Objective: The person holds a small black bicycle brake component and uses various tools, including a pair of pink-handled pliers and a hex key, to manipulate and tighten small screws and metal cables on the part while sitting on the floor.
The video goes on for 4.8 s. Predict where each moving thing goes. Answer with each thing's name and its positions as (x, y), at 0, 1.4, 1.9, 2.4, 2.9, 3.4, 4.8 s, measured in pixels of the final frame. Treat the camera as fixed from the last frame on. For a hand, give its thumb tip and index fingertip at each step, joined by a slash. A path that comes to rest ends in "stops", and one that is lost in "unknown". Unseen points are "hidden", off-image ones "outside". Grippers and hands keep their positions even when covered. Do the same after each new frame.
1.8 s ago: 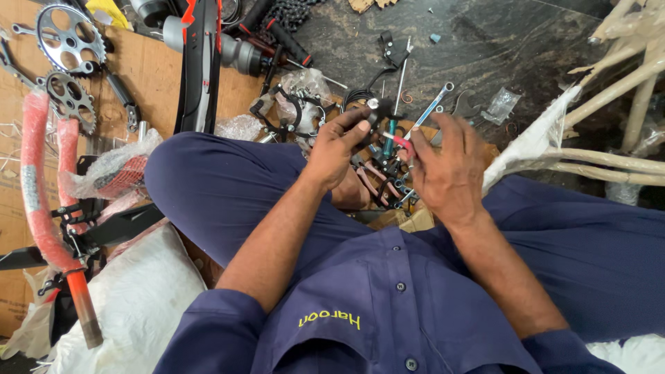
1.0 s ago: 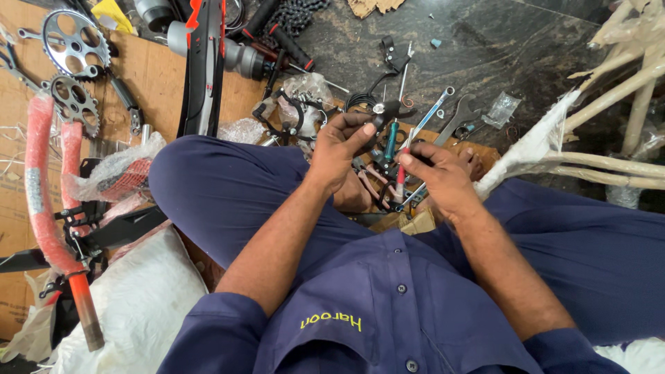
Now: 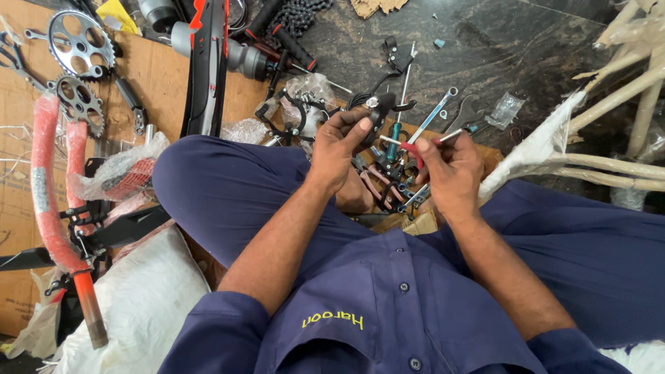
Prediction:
red three-way hex key: (416, 150) (398, 185) (400, 185) (399, 190) (404, 186) hidden (434, 165)
black bicycle brake lever: (378, 108) (402, 138) (407, 144) (406, 145) (407, 143) (383, 122) (349, 65)
left hand: (365, 123)/(367, 114) (389, 145)/(377, 128) (393, 152)/(385, 137) (393, 153)/(389, 137) (394, 149)/(390, 136) (403, 133)/(394, 125) (374, 124)/(377, 112)
right hand: (422, 141)/(429, 144) (394, 174)/(396, 163) (393, 176)/(393, 169) (390, 180)/(413, 171) (389, 173)/(386, 167) (403, 162)/(411, 155) (427, 148)/(418, 140)

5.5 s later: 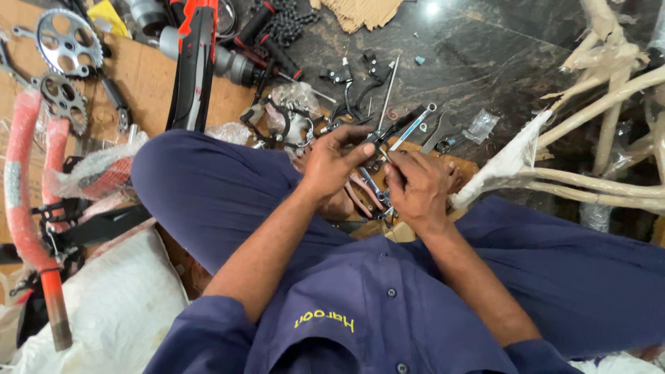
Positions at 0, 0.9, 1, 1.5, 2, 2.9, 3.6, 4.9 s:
red three-way hex key: (395, 169) (396, 197) (384, 196) (384, 196) (389, 194) (416, 173) stops
pink-handled pliers: (363, 192) (363, 192) (363, 192) (363, 192) (363, 192) hidden (436, 106) (443, 129)
black bicycle brake lever: (382, 137) (401, 150) (400, 151) (400, 152) (402, 149) (364, 119) (368, 121) (384, 170)
left hand: (370, 149)/(372, 130) (380, 159)/(381, 144) (379, 158)/(379, 143) (378, 158)/(381, 145) (380, 155)/(382, 143) (365, 124)/(373, 108) (355, 109)/(372, 124) (388, 142)/(389, 140)
right hand: (389, 168)/(392, 156) (382, 177)/(379, 166) (383, 187)/(388, 173) (380, 181)/(380, 171) (380, 179)/(379, 170) (355, 182)/(363, 178) (400, 132)/(411, 113) (417, 150)/(430, 142)

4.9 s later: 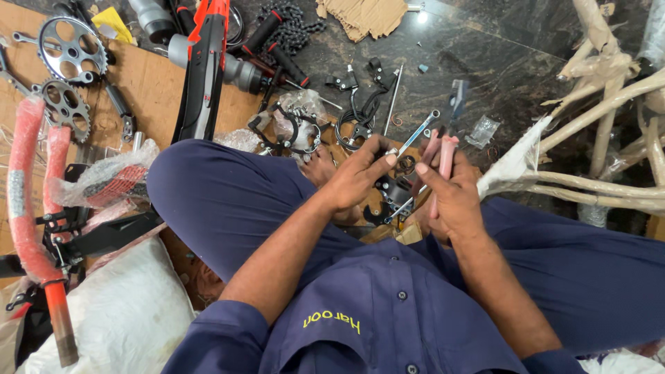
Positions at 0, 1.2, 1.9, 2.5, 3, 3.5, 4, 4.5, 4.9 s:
pink-handled pliers: (446, 145) (435, 168) (430, 169) (428, 170) (433, 171) (423, 184) (421, 186) (432, 190) (421, 191)
black bicycle brake lever: (391, 185) (390, 184) (380, 185) (389, 189) (394, 179) (379, 181) (381, 168) (385, 167) (375, 159)
left hand: (395, 158)/(395, 156) (389, 153)/(399, 153) (386, 154)/(388, 147) (390, 161)/(400, 167) (392, 161)/(404, 160) (385, 161)/(395, 164) (397, 180)/(375, 144) (387, 164)/(401, 157) (389, 177)/(375, 141)
right hand: (423, 166)/(434, 159) (426, 201)/(428, 174) (421, 196)/(418, 176) (417, 197)/(416, 176) (429, 203)/(428, 178) (427, 212)/(425, 183) (419, 213)/(421, 197) (426, 218)/(425, 198) (420, 220)/(425, 210)

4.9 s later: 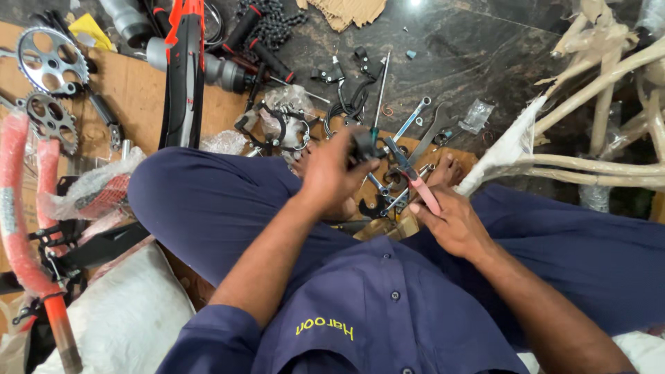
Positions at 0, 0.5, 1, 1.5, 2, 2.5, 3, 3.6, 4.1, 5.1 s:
pink-handled pliers: (414, 178) (413, 176) (408, 176) (411, 176) (412, 187) (409, 189) (439, 157) (422, 162) (437, 142) (425, 144)
black bicycle brake lever: (332, 76) (332, 76) (332, 76) (332, 76) (332, 76) (332, 76) (332, 76) (336, 67) (391, 113) (387, 163)
black bicycle brake lever: (364, 149) (372, 165) (372, 162) (378, 152) (365, 169) (386, 149) (376, 139) (353, 118) stops
left hand: (377, 167)/(360, 131) (394, 193)/(381, 154) (390, 178)/(376, 147) (383, 163)/(375, 138) (375, 156)/(384, 131) (381, 166)/(397, 128) (383, 160)/(376, 119) (340, 89)/(324, 68) (401, 128)/(402, 119) (400, 166)/(380, 143)
right hand: (413, 207)/(419, 197) (414, 209)/(415, 183) (408, 209)/(416, 201) (407, 207)/(415, 201) (410, 219)/(409, 212) (402, 214)/(405, 178) (429, 173)/(420, 173) (414, 181)/(409, 178) (421, 173)/(435, 149) (413, 178)/(408, 171)

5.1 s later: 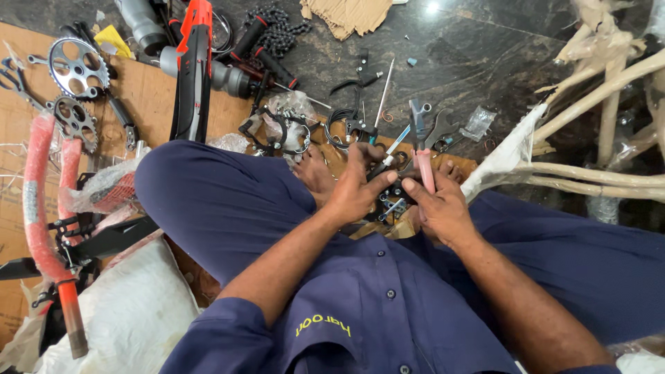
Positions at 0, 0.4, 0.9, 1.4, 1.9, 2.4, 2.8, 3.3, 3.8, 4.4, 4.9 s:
pink-handled pliers: (422, 152) (416, 154) (398, 169) (399, 178) (408, 172) (400, 181) (395, 183) (393, 185) (391, 193) (401, 184) (399, 185)
black bicycle brake lever: (378, 169) (366, 163) (351, 155) (355, 157) (378, 168) (353, 155) (367, 172) (354, 165) (369, 180) (360, 150) (362, 151)
left hand: (396, 173)/(376, 149) (383, 168)/(364, 131) (364, 152)/(358, 113) (356, 126)/(359, 137) (365, 156)/(346, 122) (353, 128)/(351, 134) (363, 166)/(349, 131) (369, 190)/(343, 149) (364, 174)/(373, 126) (355, 171)/(351, 136) (358, 171)/(355, 136)
right hand: (408, 185)/(404, 178) (406, 186)/(407, 168) (400, 200)/(401, 179) (396, 213)/(399, 203) (402, 204)/(405, 192) (397, 217)/(399, 208) (395, 222)/(395, 203) (395, 223)/(392, 203) (390, 226)/(401, 223) (402, 213)/(401, 194) (397, 219)/(402, 212)

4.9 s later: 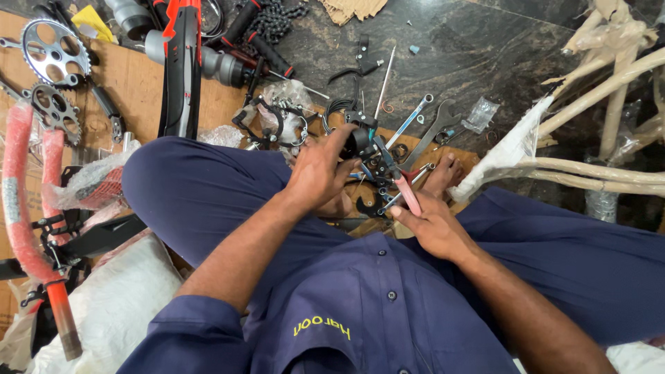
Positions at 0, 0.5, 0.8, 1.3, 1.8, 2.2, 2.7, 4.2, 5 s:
pink-handled pliers: (398, 178) (410, 174) (413, 171) (451, 151) (437, 158) (435, 158) (429, 154) (401, 171) (406, 172)
black bicycle brake lever: (361, 142) (360, 143) (355, 140) (383, 172) stops
black bicycle brake lever: (361, 64) (361, 64) (361, 64) (361, 64) (375, 45) (391, 41) (389, 125) (336, 132) (360, 158)
left hand: (356, 163)/(353, 127) (357, 160)/(353, 130) (358, 159)/(349, 126) (375, 182)/(368, 157) (378, 83)/(375, 54) (387, 69)/(380, 50) (378, 130)/(387, 123) (364, 154)/(357, 122) (381, 192)/(385, 161)
right hand: (396, 212)/(401, 206) (401, 201)/(400, 183) (410, 197)/(415, 176) (430, 180)/(430, 175) (422, 189)/(425, 183) (420, 188)/(422, 181) (415, 186)/(417, 175) (399, 199)/(405, 196) (402, 208)/(406, 179)

